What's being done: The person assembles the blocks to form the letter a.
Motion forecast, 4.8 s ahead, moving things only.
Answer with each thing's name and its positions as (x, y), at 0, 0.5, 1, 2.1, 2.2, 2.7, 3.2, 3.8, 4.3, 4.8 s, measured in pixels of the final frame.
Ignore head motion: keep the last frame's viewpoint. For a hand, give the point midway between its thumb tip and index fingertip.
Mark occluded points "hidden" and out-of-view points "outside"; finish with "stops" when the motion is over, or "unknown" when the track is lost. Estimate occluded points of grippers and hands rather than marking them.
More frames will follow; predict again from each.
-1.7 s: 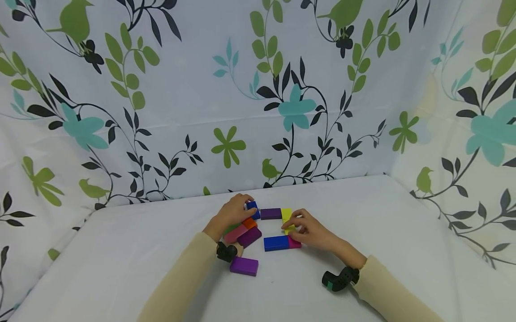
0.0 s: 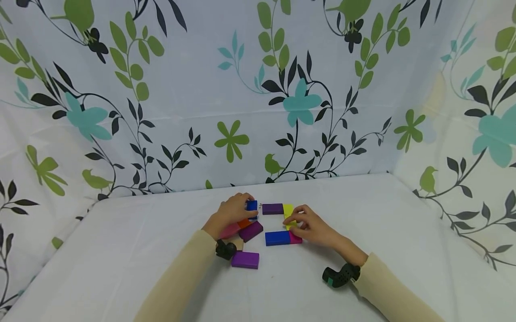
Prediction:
left hand: (251, 207) (250, 212) (248, 214) (248, 215) (248, 216) (248, 217) (247, 223) (249, 232) (249, 236) (248, 240)

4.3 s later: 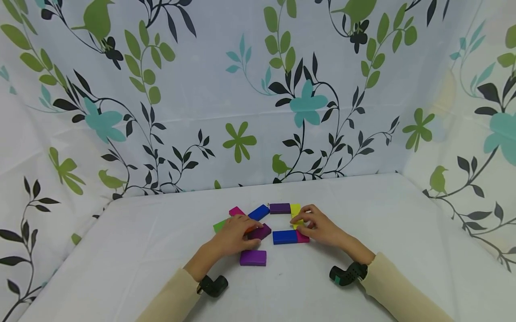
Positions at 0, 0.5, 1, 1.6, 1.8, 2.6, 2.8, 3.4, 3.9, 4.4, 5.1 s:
dark purple block: (260, 233) (261, 236) (261, 240) (261, 241) stops
bright violet block: (253, 258) (253, 260) (254, 264) (253, 267) (254, 267) (254, 269) (254, 269) (254, 268) (254, 273) (252, 281) (250, 284)
left hand: (257, 234) (256, 238) (255, 243) (257, 245) (257, 245) (255, 246) (251, 247) (248, 261) (253, 269) (251, 282) (247, 281)

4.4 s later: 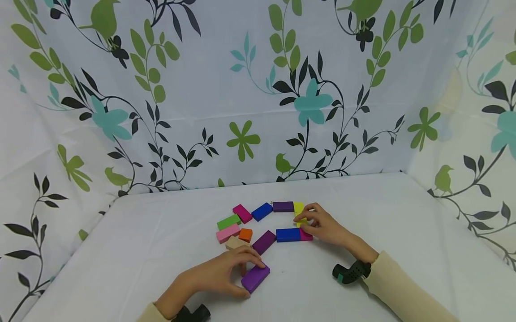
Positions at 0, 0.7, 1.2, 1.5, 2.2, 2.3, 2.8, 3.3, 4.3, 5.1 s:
left hand: (254, 279) (251, 279) (249, 277) (250, 273) (251, 269) (250, 270) (250, 269) (248, 257) (236, 243) (232, 246)

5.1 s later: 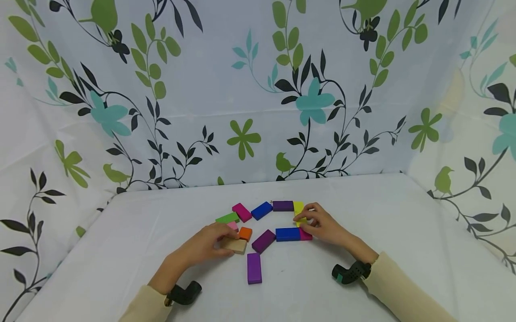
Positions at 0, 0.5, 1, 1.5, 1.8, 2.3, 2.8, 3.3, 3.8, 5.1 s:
plain wooden block: (236, 245) (236, 244) (245, 246) (257, 256) (261, 260) (271, 271) (277, 281) (277, 284) stops
left hand: (232, 245) (233, 244) (244, 246) (256, 257) (261, 261) (270, 273) (277, 281) (277, 285) (275, 286) (268, 269)

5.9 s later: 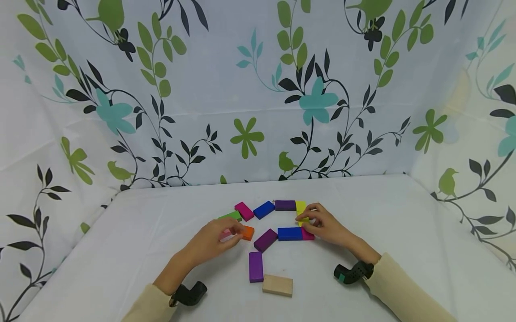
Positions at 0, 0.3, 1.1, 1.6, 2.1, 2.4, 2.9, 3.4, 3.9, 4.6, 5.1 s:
light pink block: (227, 233) (227, 233) (228, 230) (230, 233) (231, 235) (231, 237) (230, 237) (231, 236) (237, 236) (251, 237) (267, 233)
left hand: (238, 235) (232, 232) (227, 233) (231, 236) (232, 238) (232, 239) (231, 237) (232, 235) (237, 236) (249, 237) (265, 234)

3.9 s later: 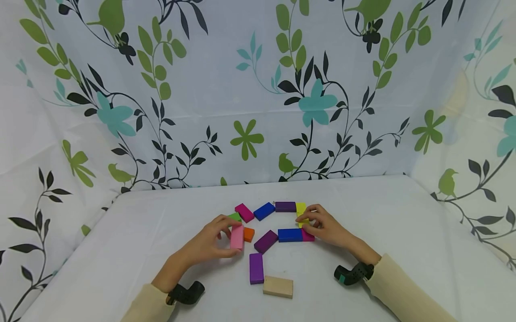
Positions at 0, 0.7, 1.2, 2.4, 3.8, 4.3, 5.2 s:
light pink block: (237, 237) (250, 238) (265, 235) (300, 236) (308, 250) (311, 255) (315, 252)
left hand: (238, 237) (249, 239) (265, 235) (300, 238) (307, 250) (306, 257) (309, 255)

